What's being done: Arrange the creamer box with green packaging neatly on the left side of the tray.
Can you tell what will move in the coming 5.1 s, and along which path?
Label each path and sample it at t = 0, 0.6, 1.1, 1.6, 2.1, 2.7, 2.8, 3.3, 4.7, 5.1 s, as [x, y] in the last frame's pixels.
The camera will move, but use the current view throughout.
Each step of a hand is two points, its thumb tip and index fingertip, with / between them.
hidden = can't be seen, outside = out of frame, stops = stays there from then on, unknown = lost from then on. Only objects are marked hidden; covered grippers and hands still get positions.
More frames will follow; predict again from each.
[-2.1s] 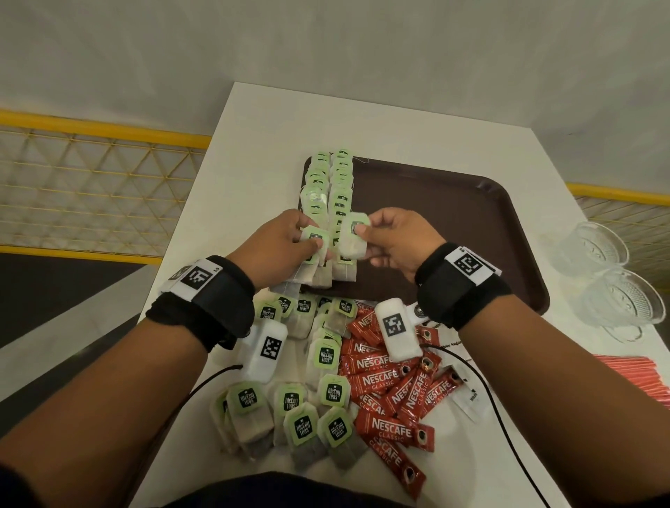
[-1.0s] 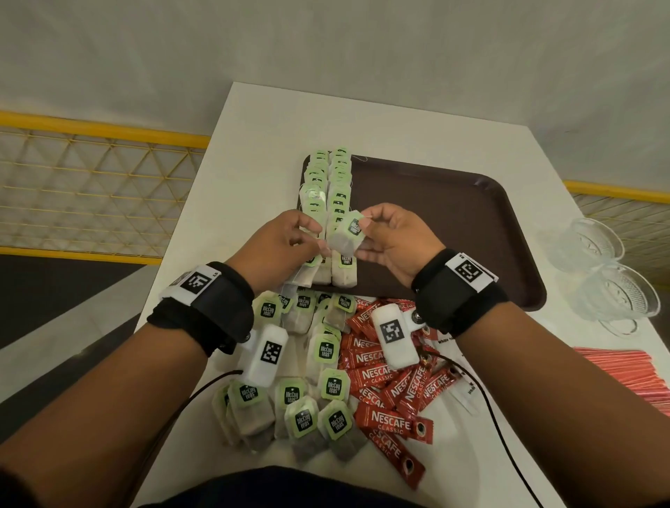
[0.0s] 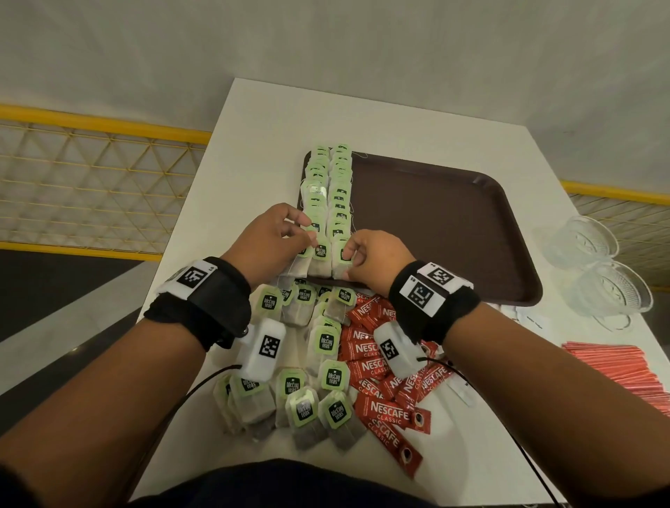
green-tagged tea bag: [341, 258] [337, 245] [340, 233] [340, 233] [340, 233] hidden hidden hidden hidden hidden
green-tagged tea bag: hidden hidden hidden hidden [309, 220] [343, 238] [343, 245] [345, 257] stops
green-tagged tea bag: [299, 263] [299, 269] [293, 259] [286, 252] [299, 234] [311, 229] [308, 230] [311, 239] [320, 256] [320, 256]
bunch of green-tagged tea bags: [285, 302] [285, 302] [285, 302] [285, 302] [285, 302] [285, 302] [285, 302] [285, 302] [298, 296] [301, 296]
left hand: [314, 230]/[309, 223] [314, 241]/[317, 241] [309, 227]/[309, 228] [301, 217]/[302, 218] [312, 182]/[299, 177] [314, 215]/[310, 198] [309, 218]/[302, 196] [312, 230]/[300, 204] [307, 315]/[283, 280] [307, 312]/[290, 282]
right hand: [347, 272]/[345, 259] [342, 254]/[347, 240] [349, 166]/[354, 197] [356, 147]/[347, 186] [303, 214]/[313, 227] [346, 244]/[350, 248] [345, 255]/[351, 256] [348, 262]/[362, 253] [336, 278]/[351, 271] [336, 286]/[351, 283]

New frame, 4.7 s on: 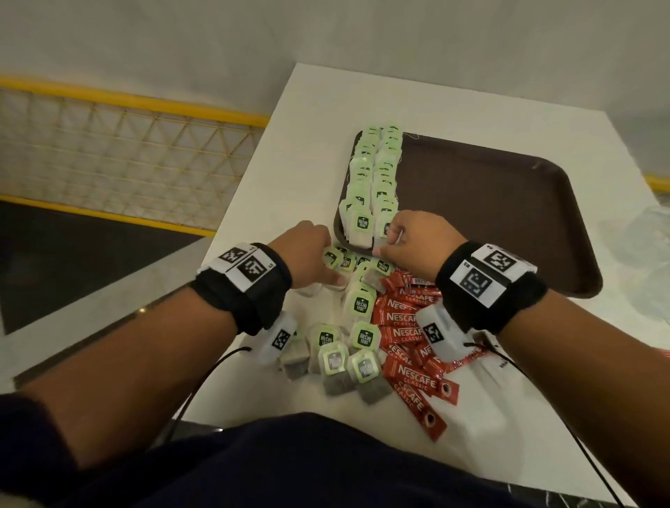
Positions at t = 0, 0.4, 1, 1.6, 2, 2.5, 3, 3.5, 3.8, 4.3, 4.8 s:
bunch of green-tagged tea bags: [338, 261] [341, 261] [338, 226] [383, 160] [403, 135] [383, 106] [366, 112] [378, 116] [376, 110] [382, 108] [383, 107]
green-tagged tea bag: hidden hidden [367, 223] [436, 149] [430, 123] [415, 112] [416, 127] [417, 114] stops
green-tagged tea bag: hidden hidden hidden hidden hidden [395, 106] [374, 115] [388, 121] [409, 113] [414, 119] [412, 130]
left hand: [345, 280]/[326, 248] [346, 278]/[332, 249] [365, 239]/[357, 217] [391, 138]/[388, 157] [406, 106]/[414, 126] [401, 109]/[389, 103] [377, 109]/[363, 104] [391, 118]/[377, 110] [397, 102]/[386, 105] [404, 95]/[394, 105] [406, 112]/[391, 105]
right hand: [376, 247]/[391, 242] [375, 253]/[390, 253] [368, 216]/[367, 222] [437, 158]/[429, 154] [426, 134]/[423, 132] [418, 125]/[418, 124] [420, 142]/[423, 140] [408, 112]/[411, 127] [408, 124]/[417, 117] [414, 131]/[426, 114] [416, 122]/[415, 122]

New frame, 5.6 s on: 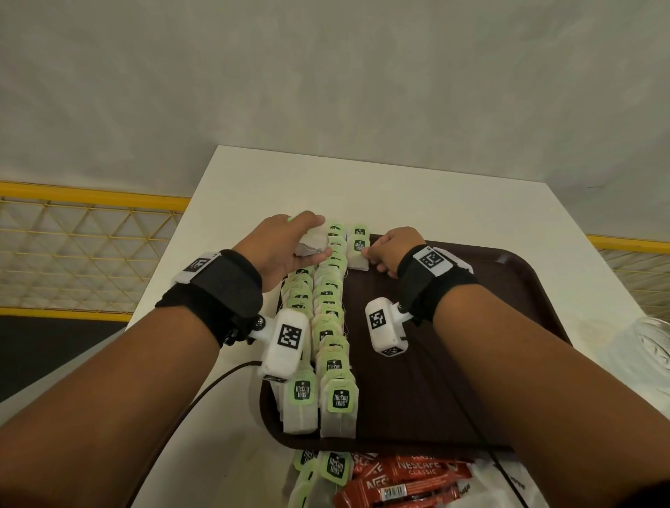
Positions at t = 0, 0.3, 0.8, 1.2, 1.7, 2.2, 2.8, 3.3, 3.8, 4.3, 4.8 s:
bunch of green-tagged tea bags: [312, 240] [319, 239] [316, 235] [310, 237] [334, 236] [362, 262] [362, 266] [362, 266] [362, 266] [362, 266] hidden
green-tagged tea bag: hidden hidden [360, 247] [359, 256] [359, 266] hidden hidden hidden hidden hidden hidden
bunch of green-tagged tea bags: [316, 480] [316, 480] [316, 480] [316, 480] [316, 480] [316, 480] [316, 480] [316, 480] [310, 426] [310, 424] [332, 351]
green-tagged tea bag: [333, 474] [333, 474] [333, 474] [333, 474] [333, 474] [333, 474] [333, 474] [333, 474] [322, 480] [324, 488] [363, 368]
left hand: [322, 217]/[318, 225] [322, 239]/[328, 230] [331, 230]/[325, 229] [309, 228]/[315, 223] [334, 229]/[340, 236] [319, 231]/[326, 229] [338, 248]/[342, 250] outside/[287, 463] outside/[289, 485] outside/[303, 495] [346, 426]/[342, 392]
right hand: [362, 250]/[371, 249] [362, 224]/[370, 236] [365, 253]/[372, 250] [361, 260]/[366, 259] [345, 240]/[351, 242] [364, 265]/[372, 265] [372, 272]/[388, 280] [352, 503]/[348, 487] outside/[334, 475] [333, 504]/[326, 484] [366, 390]/[373, 348]

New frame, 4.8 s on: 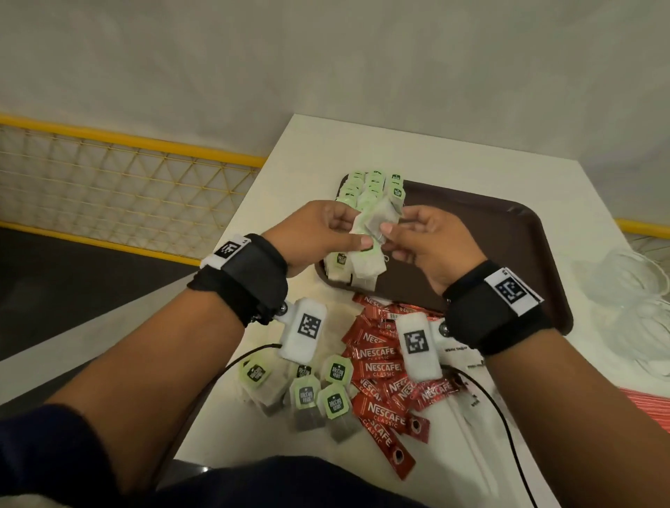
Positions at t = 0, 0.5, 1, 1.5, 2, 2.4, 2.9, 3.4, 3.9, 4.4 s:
bunch of green-tagged tea bags: [364, 249] [367, 195] [352, 193] [351, 196] [354, 196] [362, 196] [356, 193] [355, 197] [363, 194] [355, 198]
green-tagged tea bag: [382, 218] [414, 179] [393, 197] [392, 201] [389, 198] [389, 200] hidden hidden hidden hidden
green-tagged tea bag: hidden hidden hidden hidden hidden hidden hidden hidden [383, 195] [388, 213]
left hand: [368, 246]/[368, 231] [367, 179]/[376, 183] [353, 171]/[355, 175] [349, 174]/[352, 178] [352, 174]/[353, 178] [363, 174]/[355, 174] [361, 179]/[355, 177] [362, 185]/[351, 181] [371, 178]/[366, 181] [357, 182]/[349, 184]
right hand: [382, 227]/[390, 215] [414, 189]/[423, 181] [400, 202]/[403, 200] [390, 200]/[399, 203] [387, 199]/[399, 203] [382, 170]/[390, 183] [395, 206]/[401, 204] [388, 209]/[399, 214] [384, 199]/[390, 198] [389, 216]/[397, 217]

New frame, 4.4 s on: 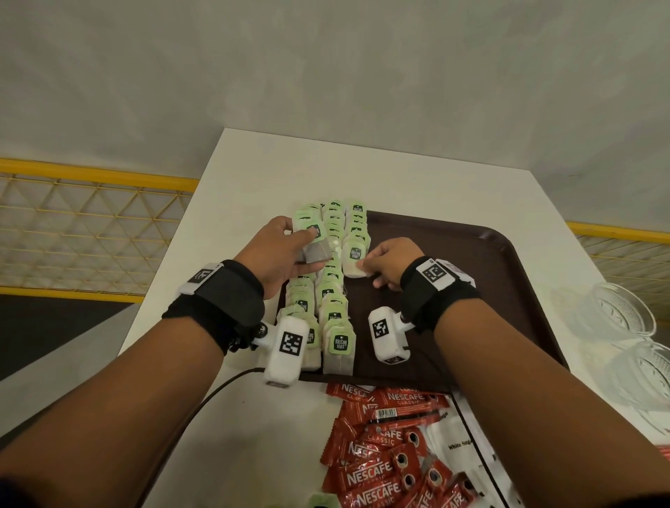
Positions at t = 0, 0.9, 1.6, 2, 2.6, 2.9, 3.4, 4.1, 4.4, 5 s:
bunch of green-tagged tea bags: [312, 236] [312, 233] [330, 241] [326, 229] [318, 235] [326, 237] [322, 240] [331, 260] [359, 271] [357, 296]
green-tagged tea bag: [355, 259] [356, 268] [357, 279] [357, 279] hidden hidden hidden hidden hidden hidden
green-tagged tea bag: hidden hidden [336, 252] [355, 248] [358, 277] [359, 280] hidden hidden hidden hidden
green-tagged tea bag: hidden hidden hidden hidden hidden [335, 261] [362, 286] [357, 296] [357, 296] hidden
left hand: [316, 229]/[305, 230] [317, 226]/[308, 226] [342, 235]/[323, 237] [330, 222]/[321, 235] [319, 227]/[300, 236] [336, 246]/[312, 243] [323, 234]/[309, 245] [334, 262]/[317, 255] [338, 265]/[329, 262] [313, 275]/[316, 274]
right hand: [357, 263]/[367, 264] [361, 268]/[365, 269] [340, 254]/[350, 249] [361, 253]/[368, 253] [362, 281]/[371, 281] [356, 250]/[363, 254] [363, 287]/[367, 281] [348, 254]/[354, 260] [364, 269]/[367, 268] [365, 285]/[378, 297]

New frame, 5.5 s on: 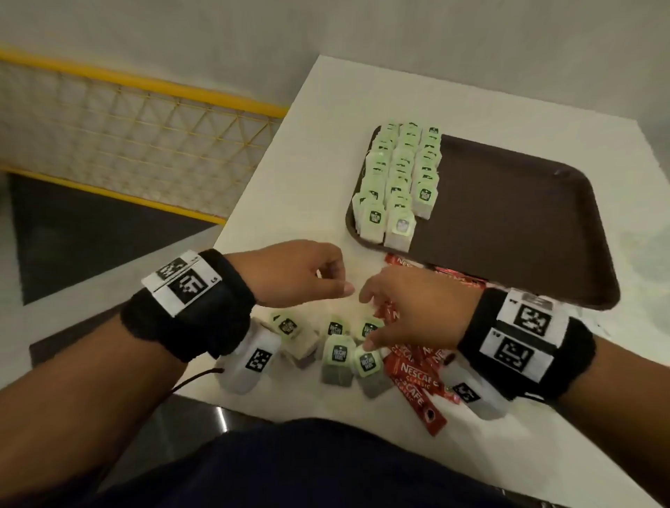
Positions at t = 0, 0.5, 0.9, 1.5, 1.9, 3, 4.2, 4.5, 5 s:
bunch of green-tagged tea bags: [293, 333] [298, 332] [302, 316] [326, 307] [337, 335] [341, 262] [375, 153] [374, 157] [385, 158]
green-tagged tea bag: [338, 359] [338, 359] [338, 359] [338, 359] [338, 359] [353, 284] hidden hidden hidden
green-tagged tea bag: [371, 369] [369, 360] [373, 325] [392, 298] [403, 307] [402, 280] [443, 195] [426, 198] [425, 210]
left hand: [356, 285]/[341, 283] [312, 350]/[285, 303] [317, 340]/[303, 307] [347, 322]/[334, 306] [347, 361]/[348, 316] [358, 272]/[354, 255] [389, 150]/[376, 132] [387, 155]/[373, 136] [406, 167]/[395, 146]
right hand: [360, 344]/[360, 300] [354, 362]/[368, 315] [368, 321]/[368, 310] [386, 296]/[395, 296] [399, 307]/[403, 304] [400, 277]/[396, 275] [443, 205]/[433, 194] [423, 211]/[435, 202] [418, 176]/[425, 178]

